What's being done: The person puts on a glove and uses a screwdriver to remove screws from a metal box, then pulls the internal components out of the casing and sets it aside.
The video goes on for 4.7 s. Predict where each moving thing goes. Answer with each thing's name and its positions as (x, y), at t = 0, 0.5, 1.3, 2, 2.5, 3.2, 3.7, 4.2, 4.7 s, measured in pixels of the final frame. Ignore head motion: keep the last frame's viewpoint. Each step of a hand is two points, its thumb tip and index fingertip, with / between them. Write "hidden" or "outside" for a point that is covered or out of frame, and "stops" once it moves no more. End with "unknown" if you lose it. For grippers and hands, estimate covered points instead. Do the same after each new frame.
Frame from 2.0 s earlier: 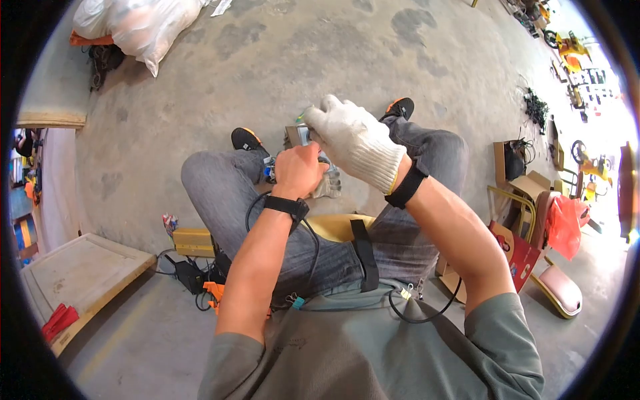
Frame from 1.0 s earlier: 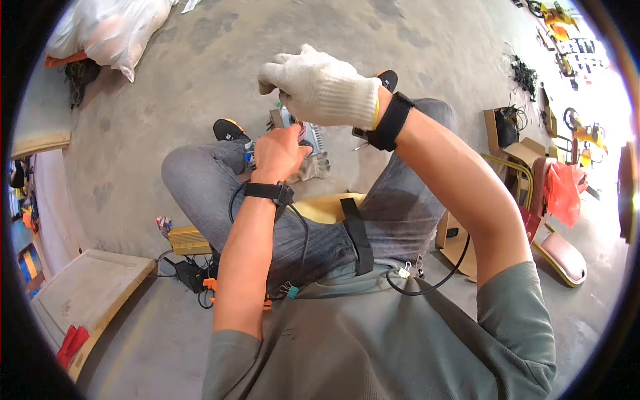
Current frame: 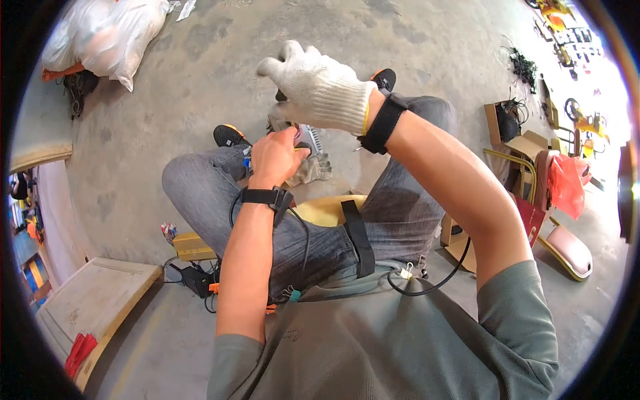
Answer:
finned aluminum casing: (308, 137) (304, 132) (306, 133) hidden hidden (281, 121) (295, 124) (292, 123) (278, 129)
controller module with end plate and colored wires: (300, 137) (293, 129) (293, 128) hidden hidden (291, 133) stops
black-handled screwdriver: (281, 96) hidden hidden hidden hidden hidden (291, 93) (316, 52) (270, 86)
right hand: (286, 85)/(275, 74) (290, 89)/(280, 79) (290, 96)/(281, 80) (286, 114)/(284, 92) (294, 120)/(288, 98) (300, 109)/(283, 88) (303, 97)/(296, 82) (332, 43)/(334, 53) (286, 111)/(279, 108)

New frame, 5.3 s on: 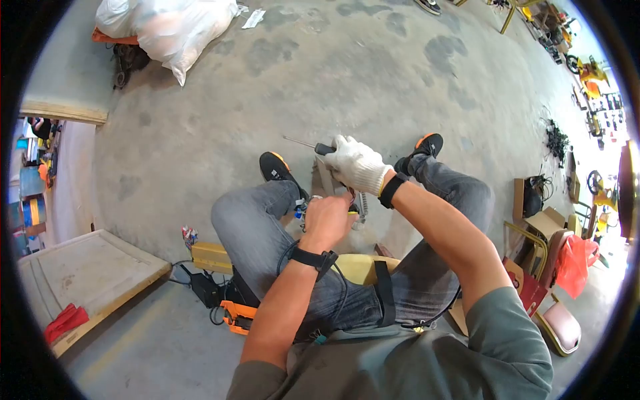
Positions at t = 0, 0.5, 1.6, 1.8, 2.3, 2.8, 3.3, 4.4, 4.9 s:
finned aluminum casing: (328, 180) (329, 180) hidden hidden hidden hidden hidden (344, 174) (351, 174)
controller module with end plate and colored wires: (347, 200) (351, 203) (348, 208) (348, 208) (348, 204) (347, 204) (346, 205) (337, 186) (339, 187)
black-handled screwdriver: (321, 149) (323, 149) (320, 150) (318, 150) (324, 148) (324, 147) (332, 139) hidden hidden
left hand: (356, 216)/(348, 202) (357, 215)/(348, 203) (354, 218)/(347, 203) (352, 218)/(344, 204) (353, 219)/(342, 202) (352, 218)/(341, 202) (351, 218)/(340, 201) (343, 210)/(329, 200) (344, 210)/(327, 199)
right hand: (341, 170)/(333, 164) (340, 169)/(336, 163) (332, 165)/(332, 151) (336, 173)/(330, 153) (330, 169)/(332, 156) (337, 175)/(333, 159) (343, 164)/(340, 153) (391, 161)/(389, 161) (365, 165)/(362, 166)

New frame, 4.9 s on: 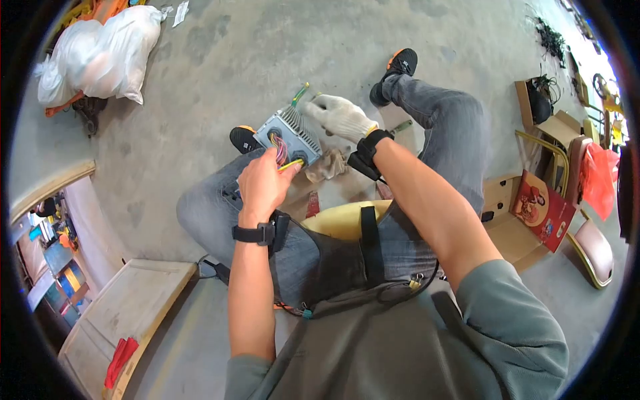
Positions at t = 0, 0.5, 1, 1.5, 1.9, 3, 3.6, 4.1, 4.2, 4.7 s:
finned aluminum casing: (294, 126) (292, 126) (286, 127) (291, 125) (289, 137) (315, 124) (314, 125) (309, 126) (307, 125) (295, 127)
controller module with end plate and colored wires: (286, 145) (284, 151) (279, 156) (267, 175) (206, 234) (200, 211) (206, 159) (173, 90) (179, 92) (181, 117)
left hand: (298, 168)/(278, 161) (297, 171)/(278, 165) (290, 181)/(271, 174) (257, 225)/(234, 221) (178, 329)/(150, 313) (175, 270)/(156, 261) (149, 199)/(155, 198) (158, 97)/(170, 102) (165, 101)/(177, 104) (173, 119)/(181, 122)
right hand: (309, 110)/(313, 111) (302, 139)/(300, 131) (298, 140)/(298, 131) (303, 134)/(301, 129) (304, 145)/(307, 130) (327, 125)/(342, 117) (330, 128)/(335, 117) (326, 126)/(335, 118) (325, 127)/(334, 115) (312, 128)/(319, 118)

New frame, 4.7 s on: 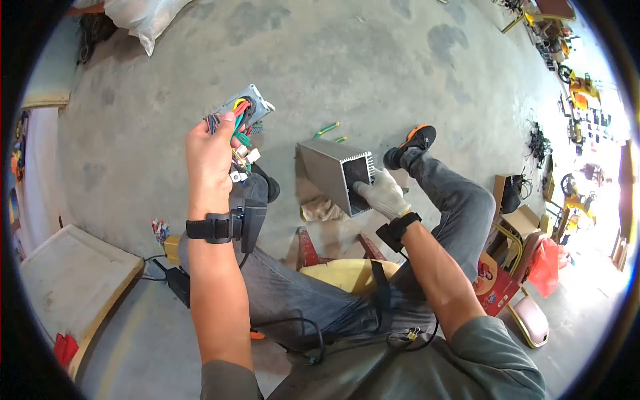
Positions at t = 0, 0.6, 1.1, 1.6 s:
finned aluminum casing: (337, 173) (366, 83) (362, 62) (341, 74)
controller module with end plate and colored wires: (241, 113) (224, 108) (233, 98) (234, 92)
black-handled screwdriver: hidden hidden (381, 45) (314, 71)
right hand: (357, 183)/(362, 174) (386, 85)/(391, 87) (373, 58)/(384, 53) (312, 92)/(312, 79)

